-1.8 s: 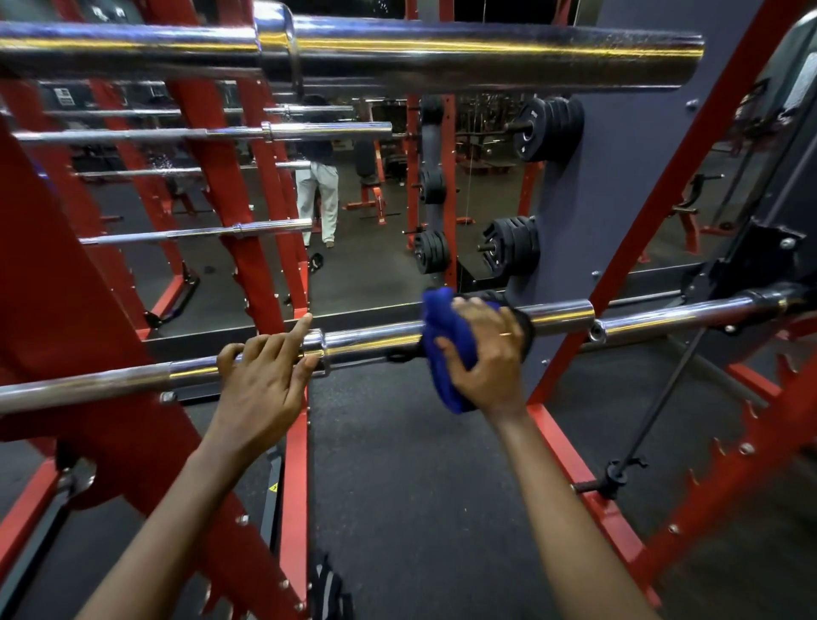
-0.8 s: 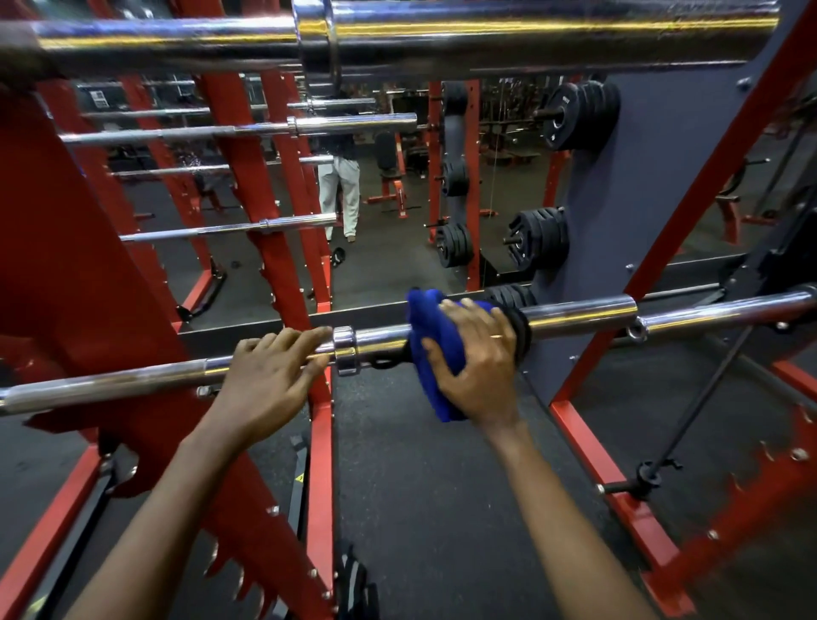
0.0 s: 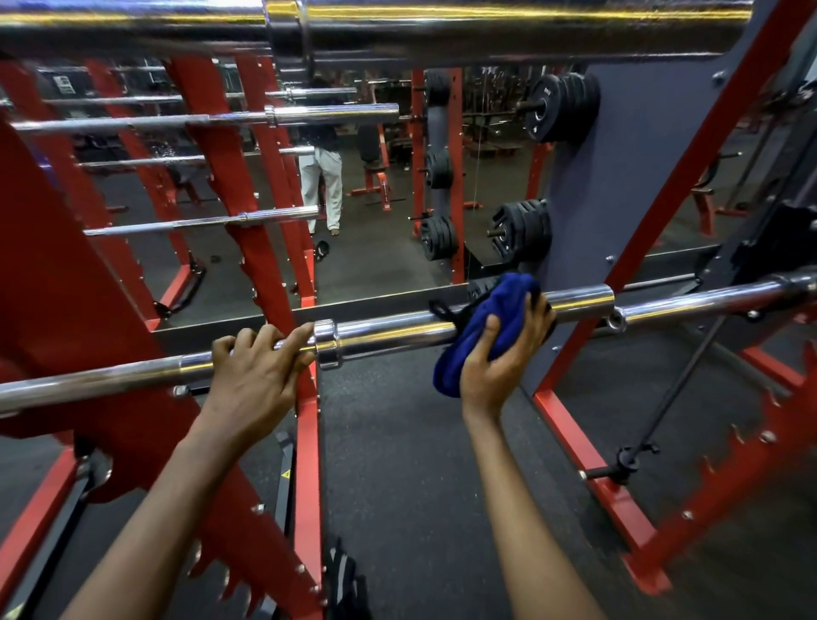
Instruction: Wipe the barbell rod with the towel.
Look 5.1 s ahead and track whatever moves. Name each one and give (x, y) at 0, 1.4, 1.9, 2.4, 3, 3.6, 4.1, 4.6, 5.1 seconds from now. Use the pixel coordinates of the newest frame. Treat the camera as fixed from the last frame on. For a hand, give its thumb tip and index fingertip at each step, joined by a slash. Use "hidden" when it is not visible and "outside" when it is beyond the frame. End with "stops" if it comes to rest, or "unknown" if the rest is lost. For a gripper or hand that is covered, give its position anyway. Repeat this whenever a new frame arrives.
blue and dark grey towel: (492, 332) (523, 326) (403, 375) (429, 355) (462, 330) (495, 325) (557, 321) (614, 317) (606, 298)
left hand: (305, 352)/(303, 326) (305, 356)/(305, 326) (307, 352)/(304, 329) (309, 355)/(307, 335) (365, 361)/(361, 315) (403, 333)/(383, 314) (451, 347)/(427, 304) (519, 345)/(487, 306) (520, 334)/(491, 313)
right hand: (493, 315)/(527, 296) (543, 313)/(569, 308) (439, 358)/(404, 353) unknown

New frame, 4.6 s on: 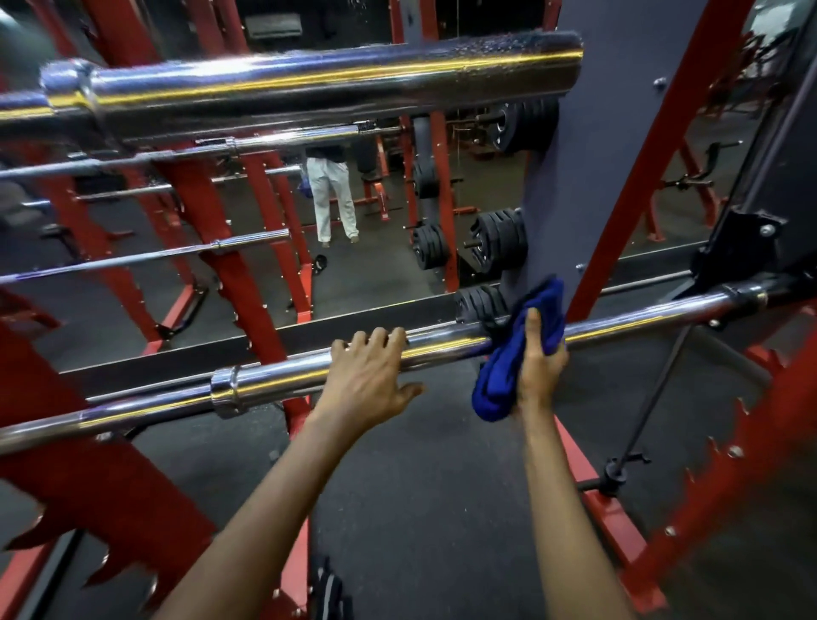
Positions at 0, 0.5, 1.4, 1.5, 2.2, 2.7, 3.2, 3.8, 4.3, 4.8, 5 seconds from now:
blue and dark grey towel: (520, 348) (522, 325) (599, 27) (557, 31) (483, 89) (500, 86) (511, 82) (490, 97) (470, 98) (417, 86) (395, 91)
left hand: (426, 379)/(398, 340) (429, 368)/(400, 347) (406, 136)/(338, 4) (390, 133)/outside (335, 124)/(285, 48) (343, 127)/(279, 74) (319, 126)/(282, 40) (316, 136)/(289, 47) (316, 133)/(293, 45) (167, 100)/(155, 69) (121, 85)/(114, 61)
right hand: (514, 303)/(528, 298) (506, 281)/(515, 290) outside outside (422, 32)/(410, 11) (444, 13)/outside (537, 30)/outside (533, 55)/(502, 47) (426, 33)/outside (361, 36)/(379, 22) (359, 43)/(390, 8)

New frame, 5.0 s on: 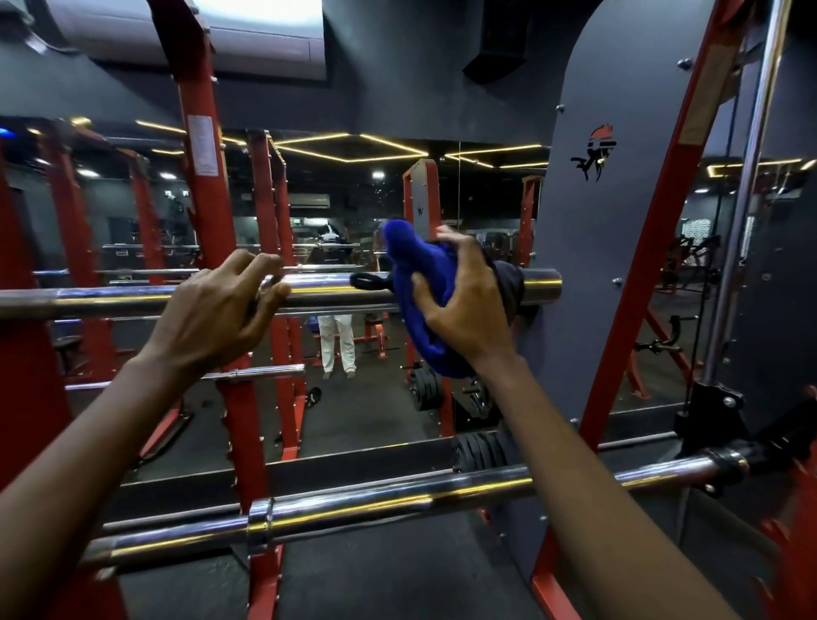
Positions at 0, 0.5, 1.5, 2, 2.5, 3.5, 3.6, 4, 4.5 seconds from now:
blue and dark grey towel: (444, 297) (384, 304) (381, 301) (442, 322) (480, 334) (480, 293) (488, 298) (492, 299) (422, 294)
left hand: (282, 288)/(271, 269) (255, 295)/(254, 267) (239, 305)/(237, 251) (240, 306)/(241, 255) (241, 285)/(240, 279) (233, 302)/(237, 256) stops
right hand: (426, 272)/(445, 253) (353, 276)/(379, 248) (346, 267)/(369, 265) (464, 311)/(462, 302) (503, 322)/(487, 317) (450, 261)/(473, 258) (462, 263)/(488, 262) (483, 253)/(496, 257) (405, 263)/(404, 229)

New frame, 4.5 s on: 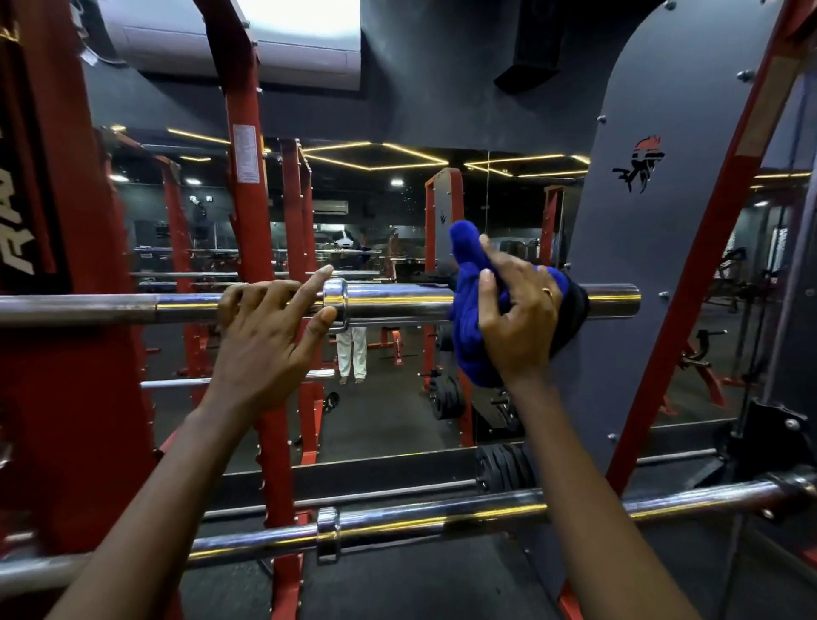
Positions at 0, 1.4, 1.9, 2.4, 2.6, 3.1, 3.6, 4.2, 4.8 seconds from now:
blue and dark grey towel: (504, 307) (460, 319) (441, 327) (423, 335) (511, 329) (612, 291) (538, 329) (463, 309) (284, 296)
right hand: (488, 274)/(487, 240) (406, 307)/(419, 272) unknown

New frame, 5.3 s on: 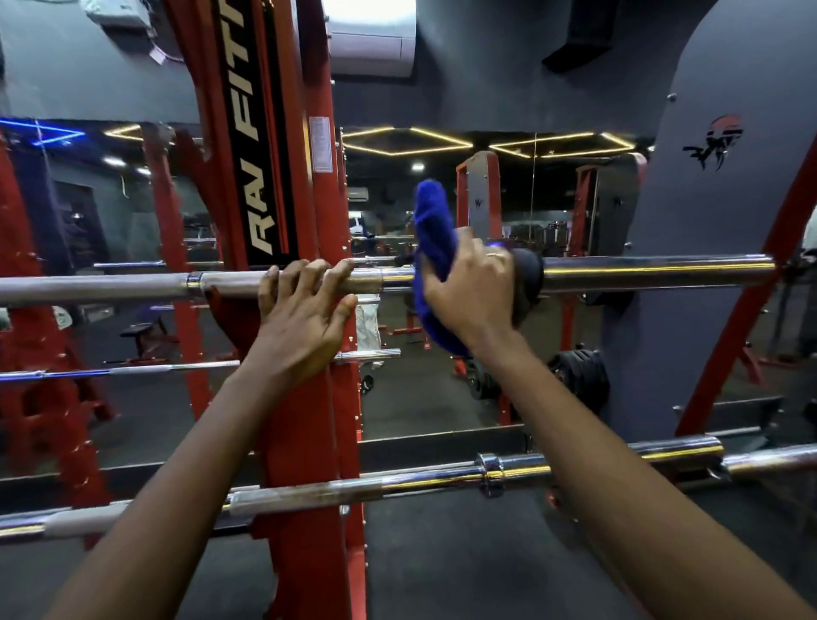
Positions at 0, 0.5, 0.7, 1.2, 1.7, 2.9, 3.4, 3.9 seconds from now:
blue and dark grey towel: (466, 272) (400, 279) (438, 275) (421, 288) (429, 297) (316, 293) (277, 309) (277, 344)
left hand: (348, 299)/(348, 261) (296, 301)/(295, 262) (268, 288)/(268, 260) (224, 296)/(226, 252) (213, 309)/(210, 267) (122, 299)/(135, 265) unknown
right hand: (415, 265)/(445, 249) (373, 269)/(378, 249) (414, 250)/(423, 245) (409, 272)/(432, 247) (453, 275)/(432, 273) (296, 284)/(318, 271) (256, 288)/(321, 273) (288, 303)/(275, 302)

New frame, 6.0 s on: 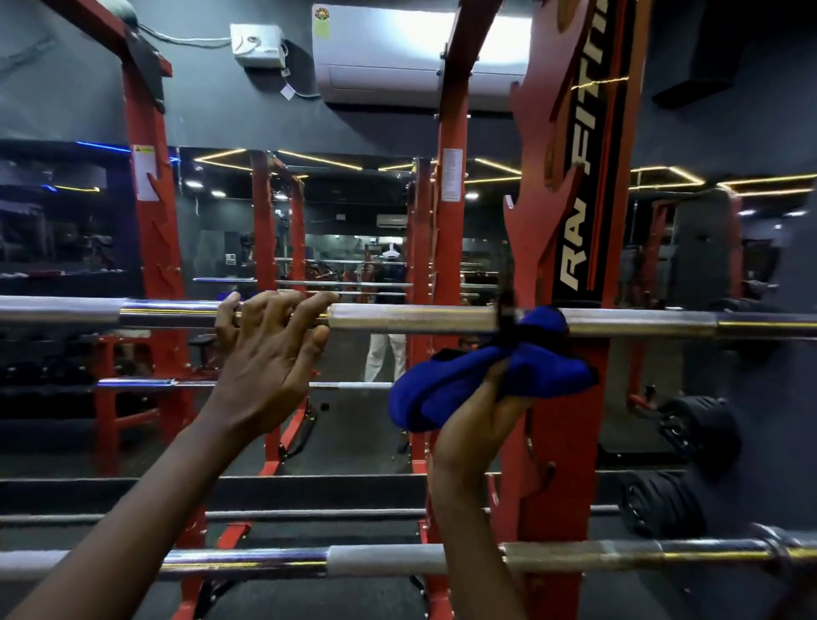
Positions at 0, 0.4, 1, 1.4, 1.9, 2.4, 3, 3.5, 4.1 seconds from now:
blue and dark grey towel: hidden hidden (483, 356) (419, 325) (367, 338) (316, 317) (348, 336) (316, 329) (298, 337)

